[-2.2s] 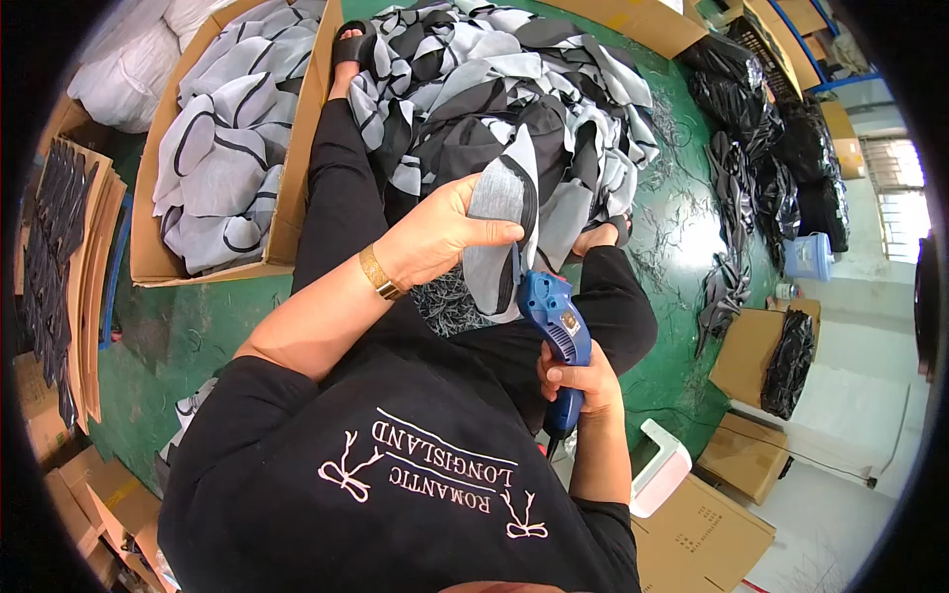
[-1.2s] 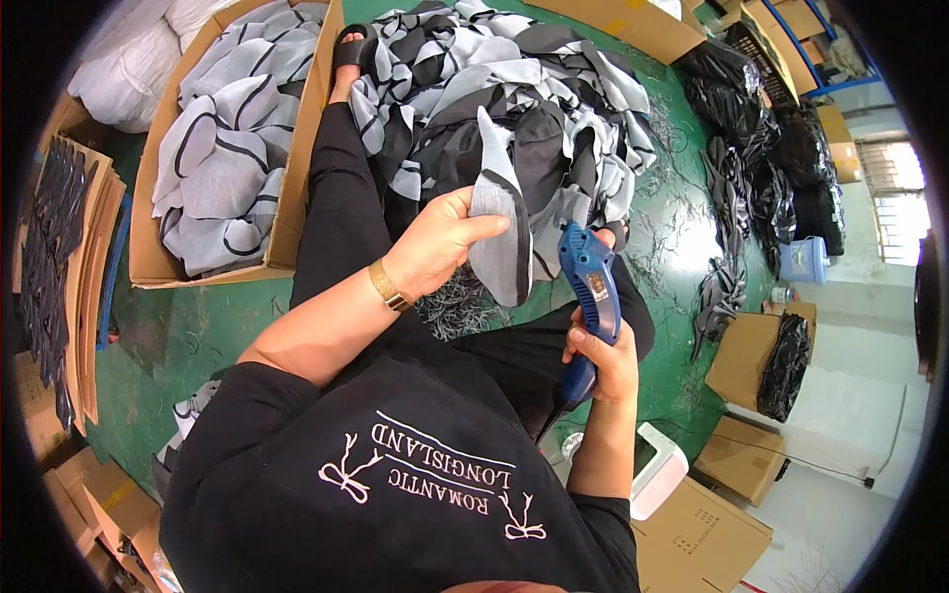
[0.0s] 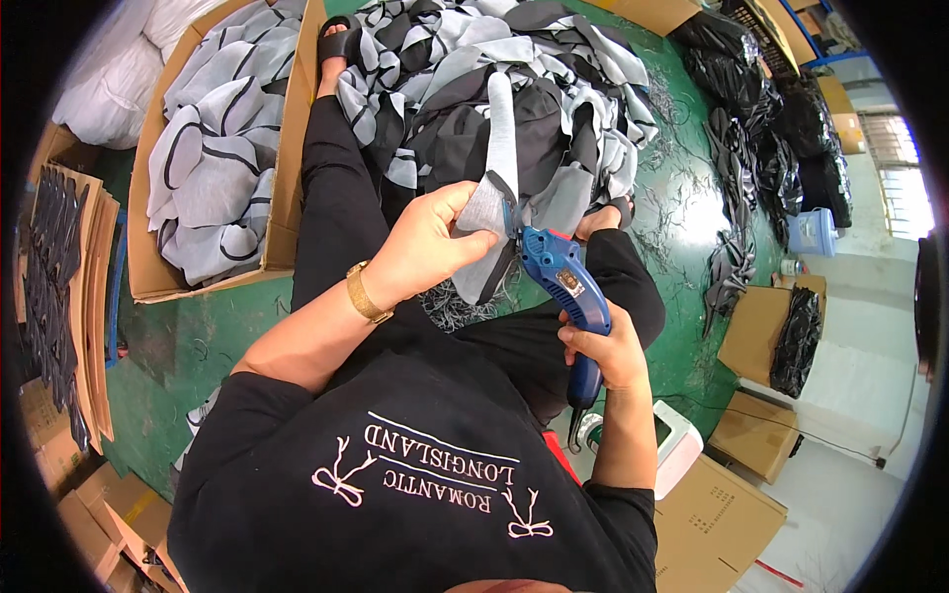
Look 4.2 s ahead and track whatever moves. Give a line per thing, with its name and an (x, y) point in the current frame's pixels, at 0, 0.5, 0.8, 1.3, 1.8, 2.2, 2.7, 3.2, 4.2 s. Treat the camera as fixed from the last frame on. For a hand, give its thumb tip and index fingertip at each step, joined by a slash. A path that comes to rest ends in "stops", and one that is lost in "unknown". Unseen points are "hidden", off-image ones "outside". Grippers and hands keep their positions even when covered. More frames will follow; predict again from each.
blue electric scissors: (575, 292) (577, 293) (577, 273) (631, 228) (633, 225) (624, 213) (617, 219) (568, 236) (652, 223)
gray fabric piece with black trim: (489, 208) (493, 225) (493, 228) (276, 65) hidden hidden hidden hidden hidden
gray fabric piece with black trim: (457, 142) (457, 142) (457, 142) (457, 142) (457, 142) (532, 99) (571, 120) (666, 295) (681, 420)
left hand: (492, 240)/(503, 211) (482, 257)/(504, 226) (470, 257)/(501, 222) (224, 95)/(213, 81) (458, 189)/(459, 180) (484, 197)/(477, 193) (432, 114)/(441, 117) (465, 104)/(534, 139) (414, 200)/(479, 221)
right hand: (564, 336)/(565, 314) (565, 341)/(568, 318) (565, 317)/(565, 295) (617, 258)/(611, 240) (622, 240)/(611, 232) (617, 240)/(602, 232) (604, 239)/(595, 230) (558, 260)/(544, 230) (642, 271)/(624, 233)

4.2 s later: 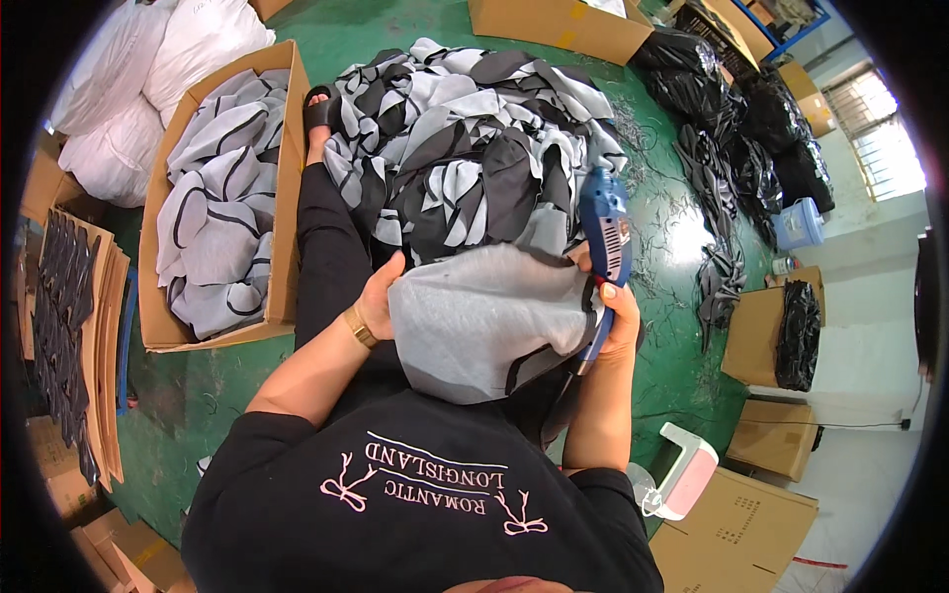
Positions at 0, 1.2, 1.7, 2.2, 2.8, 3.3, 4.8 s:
blue electric scissors: (609, 245) (521, 261) (559, 297) (541, 323) (552, 321) (536, 251) (548, 306)
gray fabric piece with black trim: (486, 319) (451, 263) (427, 233) (429, 232) (427, 238) (460, 252) (454, 248)
left hand: (395, 253)/(455, 267) (469, 252)/(479, 250) (459, 235)/(461, 226) (462, 237)/(462, 224) (468, 266)/(467, 253) (485, 296)/(490, 262) (476, 278)/(479, 257)
right hand: (605, 290)/(587, 259) (508, 305)/(525, 274) (543, 334)/(551, 312) (528, 359)/(536, 343) (541, 362)/(544, 340) (514, 300)/(536, 277) (534, 348)/(538, 327)

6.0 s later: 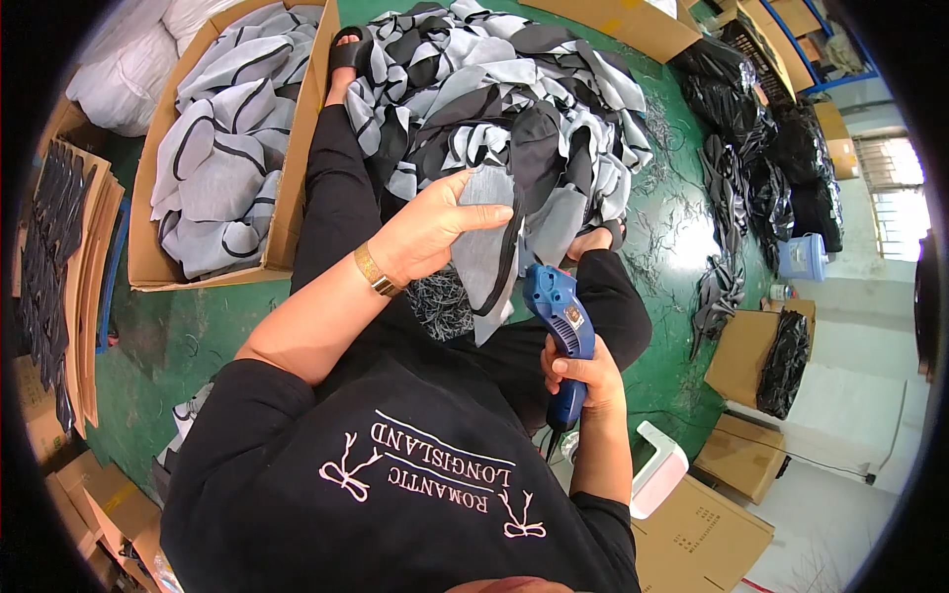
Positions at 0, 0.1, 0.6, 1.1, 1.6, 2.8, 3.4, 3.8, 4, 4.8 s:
blue electric scissors: (566, 323) (566, 323) (559, 317) (599, 286) (564, 310) (565, 310) (592, 276) (553, 246) (541, 258) (567, 267)
gray fabric piece with black trim: (486, 249) (488, 252) (495, 254) (491, 249) (489, 238) (473, 258) (471, 276) (506, 284) (498, 282) (484, 229)
left hand: (507, 213)/(514, 189) (509, 219)/(518, 189) (517, 234)/(525, 191) (508, 214)/(522, 195) (498, 209)/(491, 200) (486, 241)/(471, 226) (486, 272)/(475, 254) (478, 213)/(508, 260) (474, 204)/(498, 235) (499, 225)/(506, 214)
right hand: (557, 366)/(552, 351) (554, 367)/(551, 352) (549, 360)/(540, 345) (579, 324)/(573, 309) (547, 350)/(556, 329) (549, 353)/(554, 334) (558, 316)/(566, 293) (531, 298)/(548, 270) (530, 307)/(547, 276) (547, 309)/(557, 287)

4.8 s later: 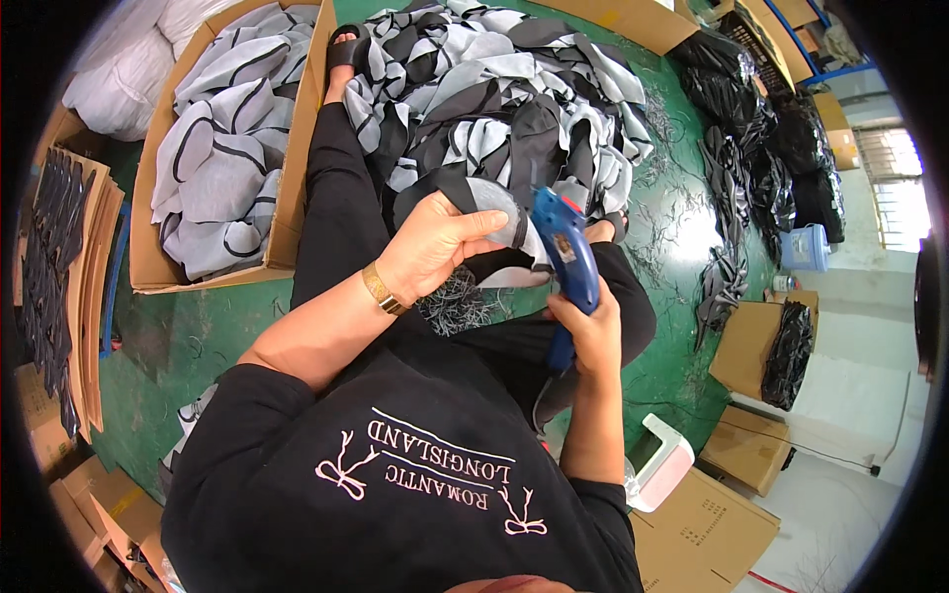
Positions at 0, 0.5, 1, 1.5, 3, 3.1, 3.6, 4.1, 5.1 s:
blue electric scissors: (571, 259) (561, 301) (575, 303) (598, 249) (615, 232) (603, 240) (550, 244) (573, 268) (570, 300)
gray fabric piece with black trim: (486, 222) (482, 201) (470, 191) (490, 233) (513, 243) (512, 228) (500, 249) (495, 228) (482, 248)
left hand: (502, 217)/(509, 206) (495, 210)/(497, 199) (491, 236)/(499, 221) (479, 223)/(504, 200) (511, 213)/(532, 210) (506, 209)/(527, 204) (509, 229)/(523, 218) (491, 216)/(500, 205) (486, 231)/(496, 217)
right hand: (551, 301)/(561, 280) (544, 343)/(549, 321) (560, 350)/(562, 324) (572, 289)/(578, 268) (589, 260)/(593, 244) (578, 272)/(582, 258) (527, 290)/(549, 263) (551, 306)/(562, 288) (557, 342)/(559, 318)

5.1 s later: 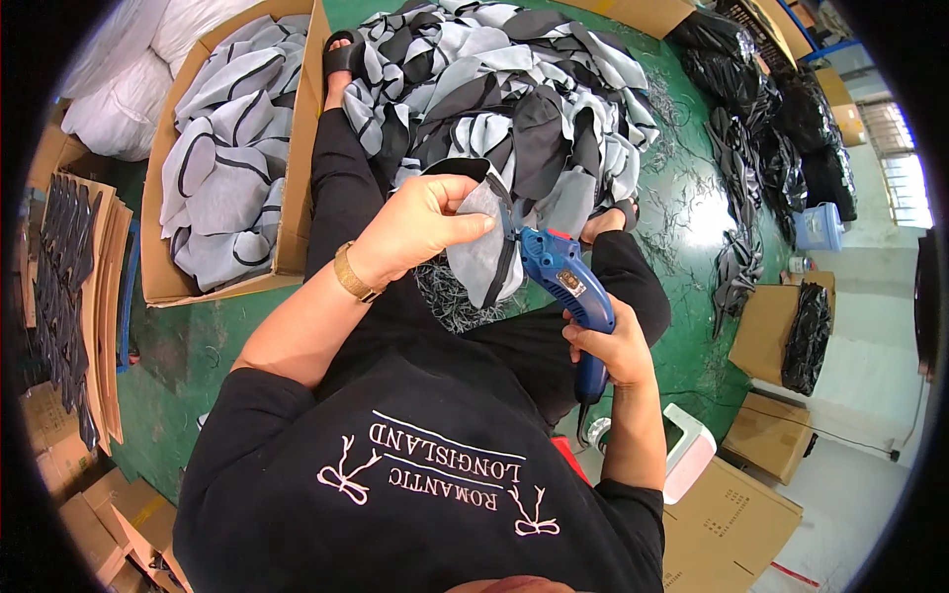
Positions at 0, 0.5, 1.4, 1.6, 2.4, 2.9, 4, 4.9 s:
blue electric scissors: (578, 291) (578, 295) (624, 227) (626, 219) (604, 217) (560, 210) (561, 274) (564, 279)
gray fabric piece with black trim: (483, 242) (478, 258) (261, 77) hidden hidden hidden hidden hidden
gray fabric piece with black trim: hidden hidden (365, 115) (365, 115) (350, 122) (499, 188) (450, 172) (456, 173)
left hand: (487, 225)/(496, 210) (477, 247)/(467, 247) (227, 110)/(215, 104) (320, 127)/(318, 119) (355, 153)/(356, 147) (489, 176)/(501, 174) (476, 183)/(478, 171) (485, 204)/(485, 185)
right hand: (567, 334)/(569, 309) (569, 339)/(569, 312) (611, 259)/(604, 244) (615, 249)/(606, 237) (593, 241)/(583, 234) (543, 242)/(552, 226) (547, 315)/(558, 294) (550, 322)/(556, 300)

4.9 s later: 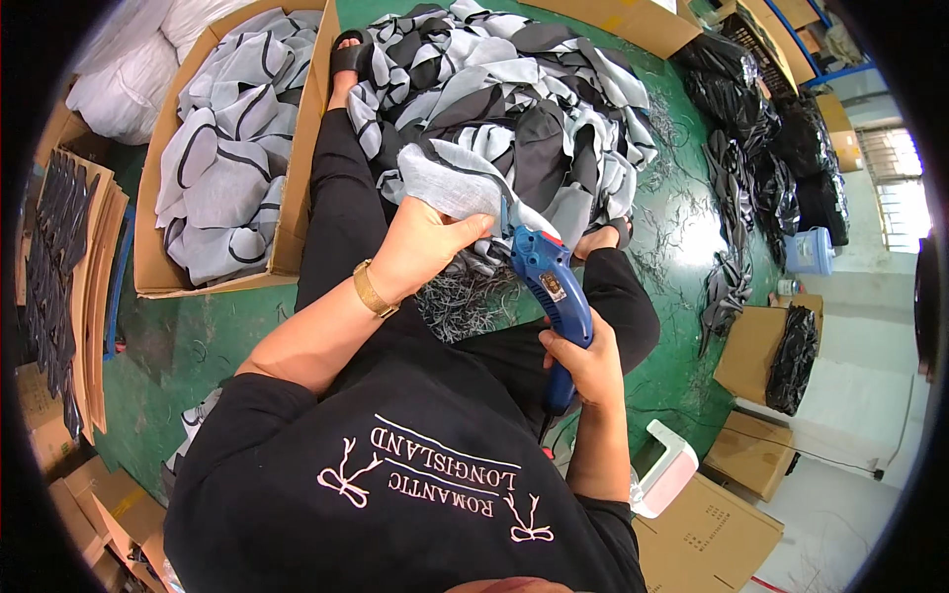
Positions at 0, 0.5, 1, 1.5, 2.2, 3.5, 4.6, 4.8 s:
blue electric scissors: (560, 296) (589, 246) (570, 255) (560, 301) (573, 272) (564, 222) (562, 305) (563, 307)
gray fabric piece with black trim: (460, 185) (490, 218) (479, 208) (468, 199) (482, 226) (503, 248) (478, 242) (481, 248)
left hand: (489, 220)/(490, 200) (495, 251)/(505, 225) (493, 206)/(493, 197) (490, 209)/(493, 196) (496, 239)/(503, 222) (515, 272)/(529, 248) (503, 205)/(510, 186) (505, 217)/(517, 187)
right hand: (545, 338)/(551, 317) (556, 287)/(571, 269) (547, 295)/(555, 273) (545, 345)/(551, 321) (553, 317)/(555, 295) (534, 272)/(558, 252) (554, 350)/(551, 335) (552, 352)/(549, 338)

